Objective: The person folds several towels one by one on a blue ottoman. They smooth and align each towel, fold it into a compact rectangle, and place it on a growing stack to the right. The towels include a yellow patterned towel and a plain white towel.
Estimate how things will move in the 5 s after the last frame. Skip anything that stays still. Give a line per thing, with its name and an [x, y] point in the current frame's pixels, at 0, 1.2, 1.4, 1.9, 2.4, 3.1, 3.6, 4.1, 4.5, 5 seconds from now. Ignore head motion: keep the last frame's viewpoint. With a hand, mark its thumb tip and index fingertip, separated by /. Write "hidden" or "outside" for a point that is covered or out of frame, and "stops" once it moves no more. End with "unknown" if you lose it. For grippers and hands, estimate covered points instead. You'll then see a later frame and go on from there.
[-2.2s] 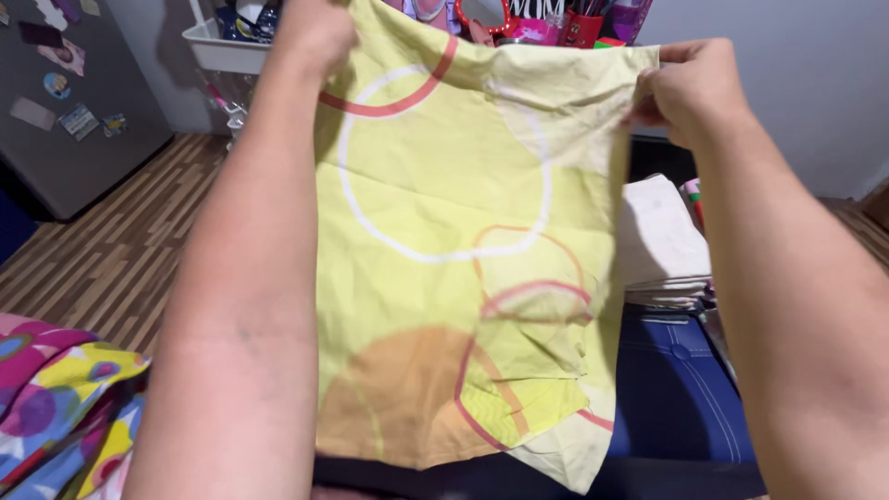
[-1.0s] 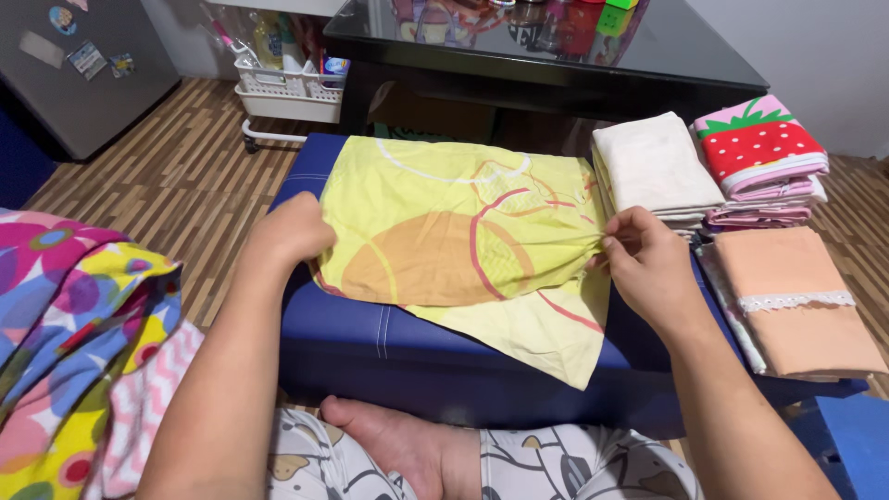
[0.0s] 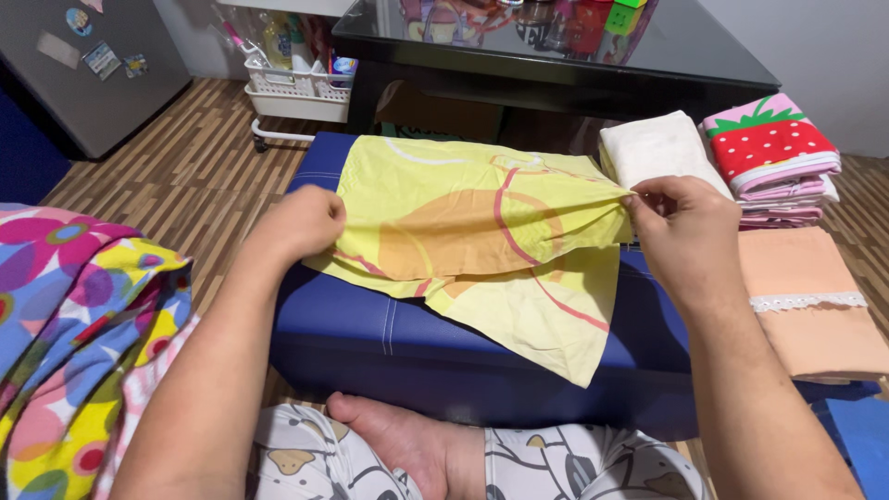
yellow towel with circle pattern: [475, 233] [477, 230] [480, 230] [479, 236] [470, 231] [488, 128] [477, 207] [543, 16] [502, 253] [493, 270]
left hand: [333, 218]/[340, 215] [327, 203]/[331, 199] [318, 214]/[321, 210] [319, 248]/[311, 248] [305, 214]/[301, 198] [296, 125]/[292, 102] [323, 196]/[323, 179] outside [315, 309]/[316, 277] [335, 325]/[347, 296]
right hand: [635, 196]/[639, 188] [628, 271]/[622, 263] [644, 297]/[640, 291] [609, 376]/[607, 369] [616, 311]/[612, 308] [723, 175]/[721, 170] [660, 227]/[654, 221] [866, 85]/[861, 80] [695, 368]/[696, 367] [655, 395]/[655, 394]

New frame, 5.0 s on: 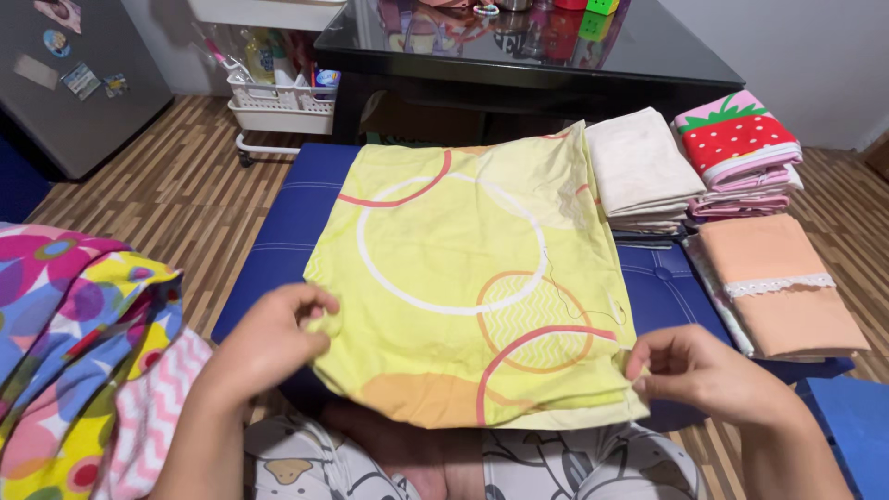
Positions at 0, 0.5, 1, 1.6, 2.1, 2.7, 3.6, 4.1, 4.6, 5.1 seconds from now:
yellow towel with circle pattern: [472, 278] [466, 273] [470, 275] [421, 250] [425, 246] [398, 282] [443, 68] [415, 267] [415, 273] [415, 243]
left hand: [319, 340]/[330, 311] [361, 200]/[328, 187] [377, 174]/[370, 181] [305, 216]/[307, 197] [271, 199]/[285, 179] [159, 247]/[169, 231] [75, 86]/[93, 77] [206, 311]/[197, 299] [212, 285]/[207, 272] [173, 249]/[181, 242]
right hand: [634, 390]/[634, 388] [586, 278]/[604, 246] [573, 235]/[549, 196] [412, 244]/[436, 197] [440, 383]/[408, 329] [591, 362]/[572, 346] [767, 76]/[763, 35] [636, 369]/[610, 337] [624, 381]/[600, 340] [645, 276]/[633, 235]

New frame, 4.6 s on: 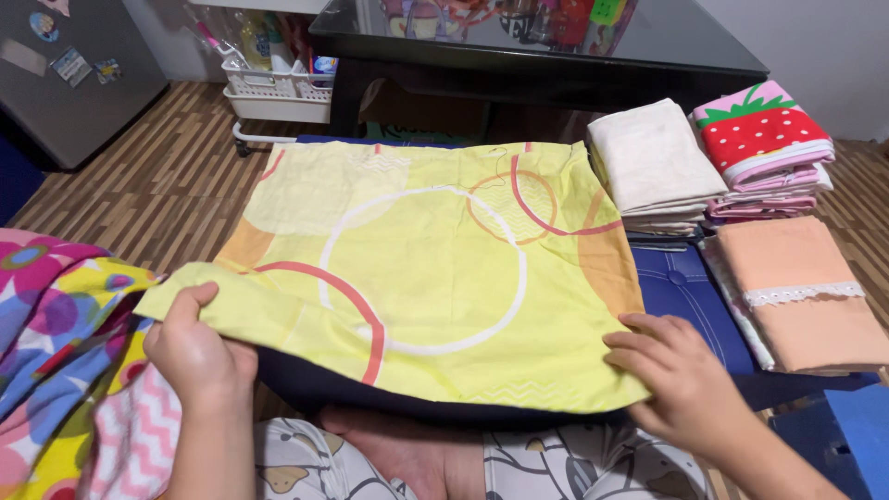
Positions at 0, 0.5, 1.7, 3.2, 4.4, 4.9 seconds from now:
yellow towel with circle pattern: [417, 275] [417, 244] [446, 203] [426, 208] [421, 208] [418, 206]
left hand: [202, 287]/[196, 273] [158, 250]/[167, 242] [261, 202]/[259, 201] [435, 205]/[419, 176] [265, 172]/[262, 177] [267, 167]/[265, 172]
right hand: [638, 392]/[613, 349] [664, 280]/[652, 236] [480, 257]/[490, 220] [447, 222]/[470, 175] [530, 176]/[540, 159] [529, 165]/[538, 158]

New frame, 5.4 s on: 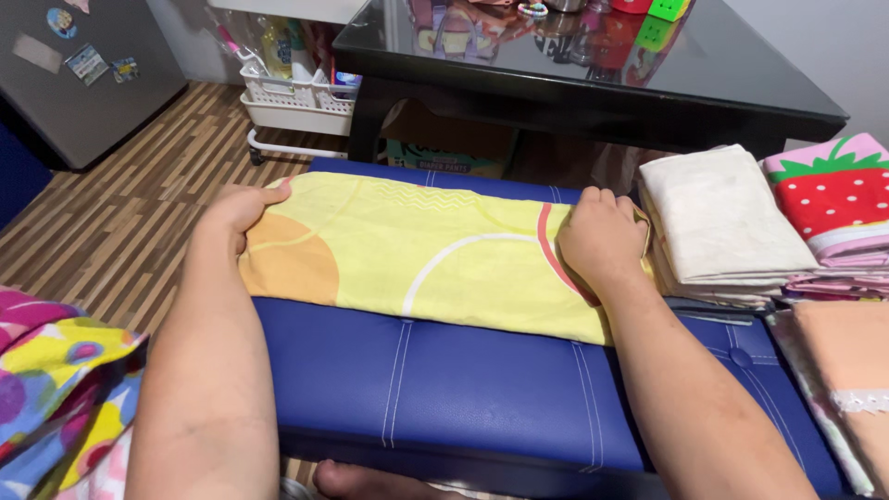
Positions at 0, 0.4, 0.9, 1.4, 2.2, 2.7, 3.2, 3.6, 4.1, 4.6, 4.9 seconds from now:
left hand: [284, 190]/[283, 198] [285, 171]/[284, 176] [263, 210]/[250, 226] [247, 238]/[244, 242] [474, 239]/[462, 203] [536, 229]/[540, 222] [625, 261]/[640, 230] [611, 224]/[611, 216] [626, 217]/[638, 206] [602, 212]/[606, 212] [581, 198]/[594, 189]
right hand: [579, 220]/[588, 208] [573, 215]/[578, 211] [573, 218]/[577, 211] [541, 227]/[543, 215] [498, 257]/[523, 207] [576, 271]/[571, 264] [589, 293]/[579, 294] [599, 269]/[594, 270] [587, 233]/[592, 224] [591, 226]/[593, 213] [630, 213]/[630, 188]

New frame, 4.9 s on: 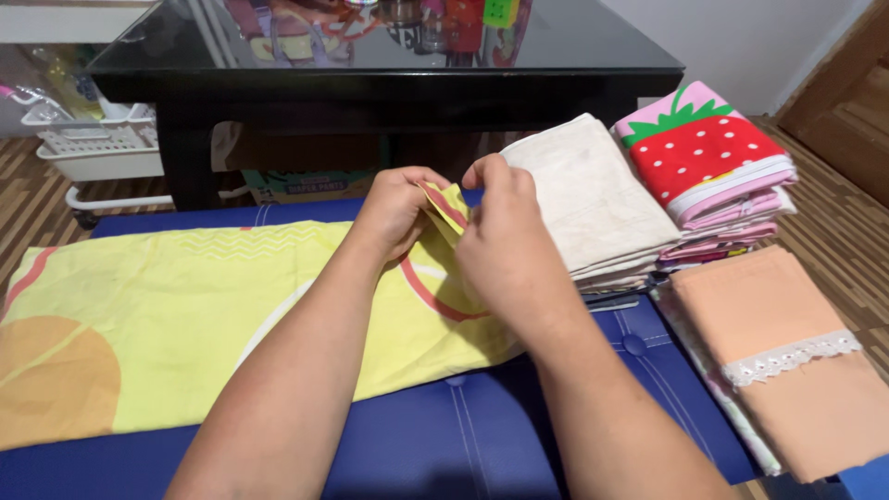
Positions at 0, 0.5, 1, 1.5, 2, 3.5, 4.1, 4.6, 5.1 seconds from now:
yellow towel with circle pattern: [271, 319] [271, 319] [267, 315] [266, 314] [275, 317] [289, 306] [300, 305] [295, 309] [280, 313]
left hand: [440, 200]/[451, 186] [429, 211]/[451, 182] [426, 190]/[435, 165] [458, 195]/[467, 158] [494, 220]/[483, 188] [323, 297]/[306, 255] [118, 290]/[73, 295] [51, 316]/[48, 328] outside
right hand: [474, 215]/[470, 185] [482, 222]/[472, 214] [484, 249]/[467, 221] [484, 234]/[460, 195] [515, 279]/[505, 251] [322, 315]/[345, 252] [354, 308]/[399, 243] [345, 311]/[359, 235] [276, 371]/[297, 287]

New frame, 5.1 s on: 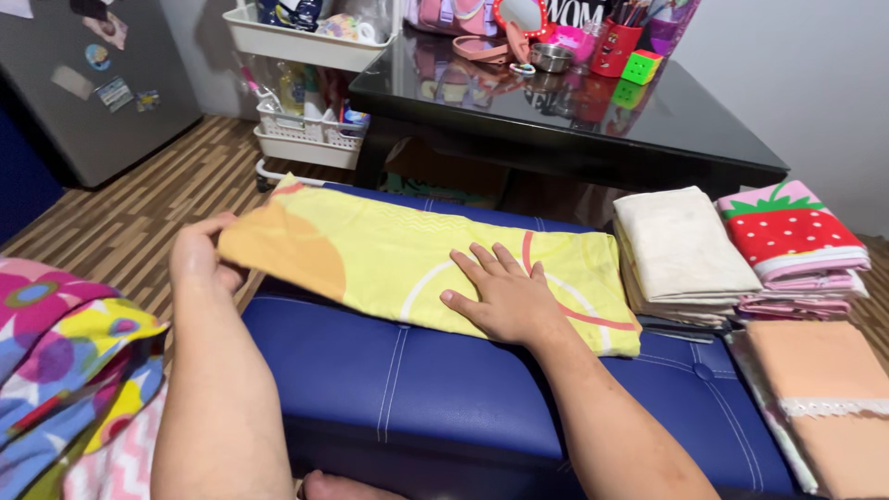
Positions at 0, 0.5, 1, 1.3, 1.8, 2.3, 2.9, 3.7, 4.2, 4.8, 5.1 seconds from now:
yellow towel with circle pattern: [438, 268] [443, 272] [443, 271] [446, 270] [445, 270] [455, 271] [455, 271] [453, 270] [453, 271] [445, 269] [421, 265]
left hand: [231, 215]/[243, 214] [239, 234]/[239, 232] [371, 248]/[349, 219] [292, 210]/[288, 221] [295, 192]/[302, 200] [287, 207]/[299, 197] [294, 209]/[298, 206] [295, 208]/[295, 212] [293, 223]/[278, 228] [253, 214]/[245, 213] [241, 123]/[252, 125]
right hand: [445, 296]/[459, 251] [447, 297]/[461, 252] [446, 294]/[462, 249] [446, 294]/[462, 248] [444, 291]/[460, 246] [445, 293]/[457, 245] [445, 293]/[456, 245] [447, 296]/[457, 247] [448, 296]/[460, 250] [456, 290]/[478, 245] [452, 297]/[473, 250]

